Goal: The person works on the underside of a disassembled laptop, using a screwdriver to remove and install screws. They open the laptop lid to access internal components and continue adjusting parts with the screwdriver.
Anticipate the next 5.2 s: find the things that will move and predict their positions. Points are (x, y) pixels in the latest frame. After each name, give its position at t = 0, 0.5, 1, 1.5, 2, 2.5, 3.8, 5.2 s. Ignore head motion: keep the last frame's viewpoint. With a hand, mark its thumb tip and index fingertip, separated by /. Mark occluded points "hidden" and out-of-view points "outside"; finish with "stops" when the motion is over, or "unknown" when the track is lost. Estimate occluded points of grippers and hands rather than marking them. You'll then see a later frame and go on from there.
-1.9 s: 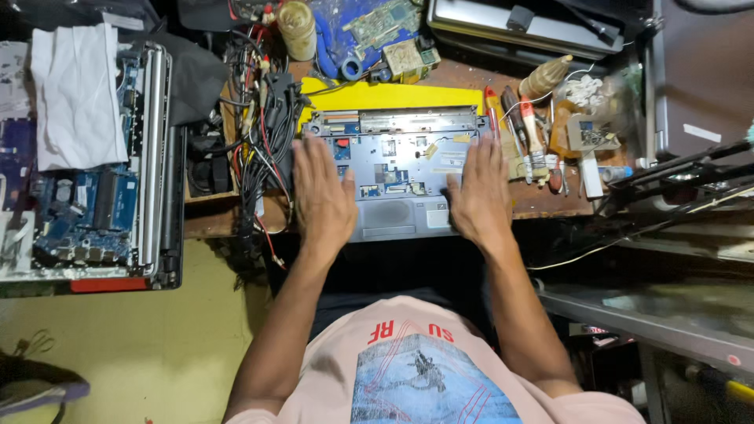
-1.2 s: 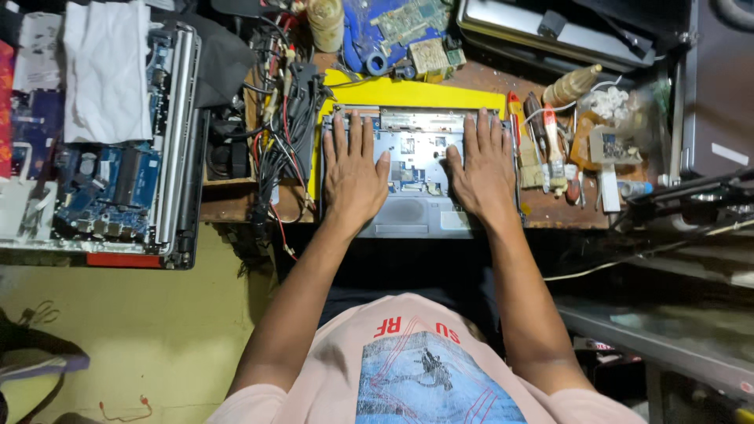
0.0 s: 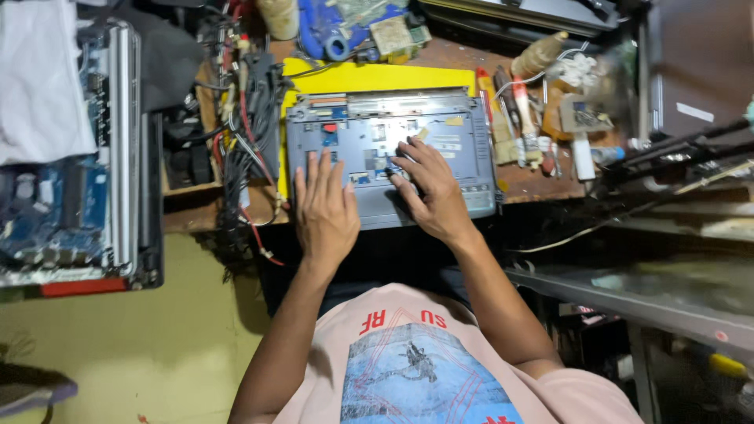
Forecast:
metal tweezers: (514, 127) (514, 127) (505, 113) (508, 110) (540, 96) (448, 89) (441, 156) (372, 176)
right hand: (390, 180)/(389, 158) (522, 137)/(520, 130) (509, 128)/(509, 124) (507, 120)/(525, 111) (537, 107)/(536, 115) (491, 105)/(491, 107) (487, 142)/(421, 142) (391, 179)/(378, 173)

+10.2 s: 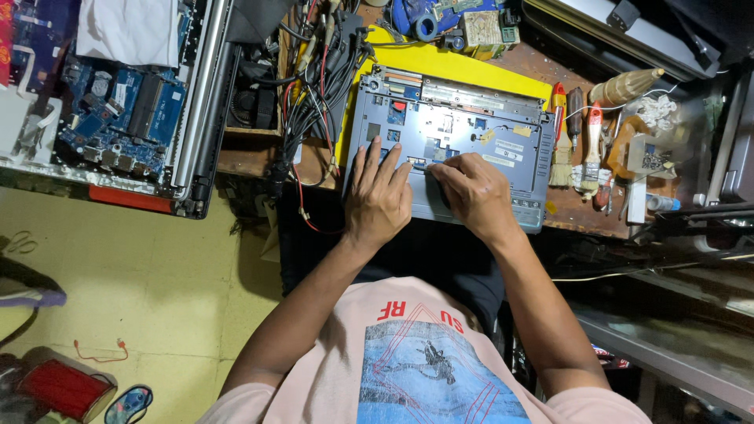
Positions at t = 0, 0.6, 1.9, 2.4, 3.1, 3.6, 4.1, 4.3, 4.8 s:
metal tweezers: (430, 168) (431, 167) (433, 166) (440, 166) (490, 176) stops
left hand: (404, 177)/(410, 164) (403, 176)/(410, 163) (406, 180)/(410, 160) (406, 181)/(411, 160) (448, 178)/(459, 169) (449, 183)/(461, 174) (447, 181)/(459, 170) stops
right hand: (440, 172)/(435, 173) (440, 171)/(434, 171) (442, 169)/(436, 168) (454, 167)/(447, 163) (499, 178)/(496, 175) stops

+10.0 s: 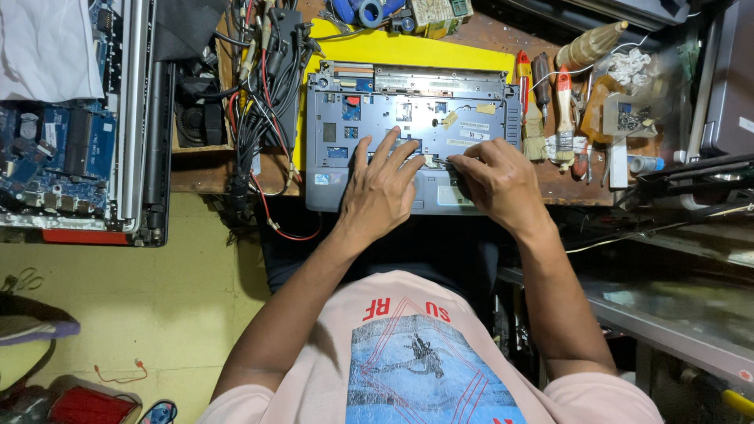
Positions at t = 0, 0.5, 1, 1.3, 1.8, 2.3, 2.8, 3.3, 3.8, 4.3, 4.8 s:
red-handled screwdriver: (523, 105) (523, 105) (523, 105) (523, 105) (523, 105) (523, 105) (523, 105) (523, 105) (524, 111) (620, 75) (492, 96)
metal tweezers: (450, 163) (451, 163) (448, 165) (446, 164) (449, 163) (448, 160) (449, 162) (563, 118) (550, 115) stops
left hand: (405, 180)/(423, 163) (407, 181)/(423, 169) (407, 181)/(425, 168) (407, 182)/(424, 166) (407, 186)/(422, 163) (405, 187)/(423, 162) (405, 188)/(423, 162) (398, 158)/(410, 129) (410, 156)/(413, 130) (407, 116)/(417, 103) (407, 119)/(407, 101)
right hand: (463, 165)/(455, 164) (466, 163)/(457, 165) (462, 167)/(449, 169) (465, 168)/(453, 168) (463, 163)/(454, 166) (462, 163)/(452, 164) (461, 162)/(453, 165) (566, 139)/(570, 114) (521, 156)/(528, 161) (550, 96)/(541, 99) (450, 102)/(454, 96)

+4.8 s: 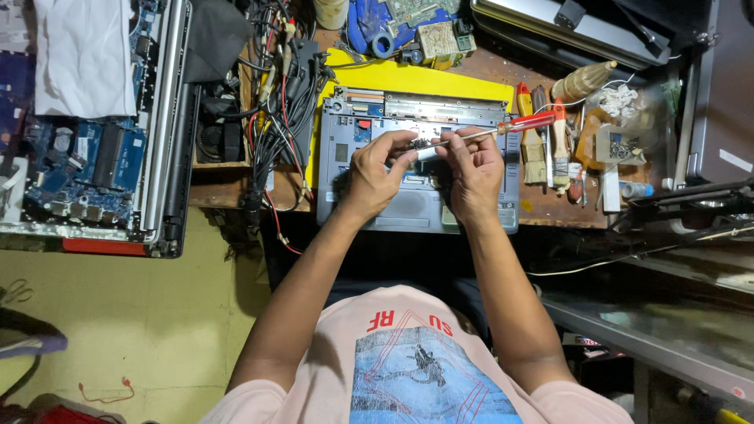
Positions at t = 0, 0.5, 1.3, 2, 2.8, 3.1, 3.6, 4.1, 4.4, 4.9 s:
red-handled screwdriver: (495, 131) (496, 131) (508, 141) (474, 99) (425, 77) (419, 76) (414, 71) (414, 68) (411, 65) (424, 72)
left hand: (416, 152)/(416, 135) (414, 147)/(414, 140) (398, 134)/(404, 143) (375, 131)/(379, 114) (404, 108)/(412, 104) (400, 112)/(422, 109) (396, 99)/(415, 99) (397, 105)/(412, 110) (414, 88)/(413, 97) (412, 91)/(410, 111)
right hand: (456, 137)/(460, 130) (458, 135)/(462, 129) (470, 135)/(473, 133) (433, 110)/(432, 107) (411, 103)/(420, 108) (422, 72)/(419, 16) (415, 71)/(406, 37) (411, 50)/(410, 36) (386, 56)/(417, 44) (403, 63)/(414, 71)

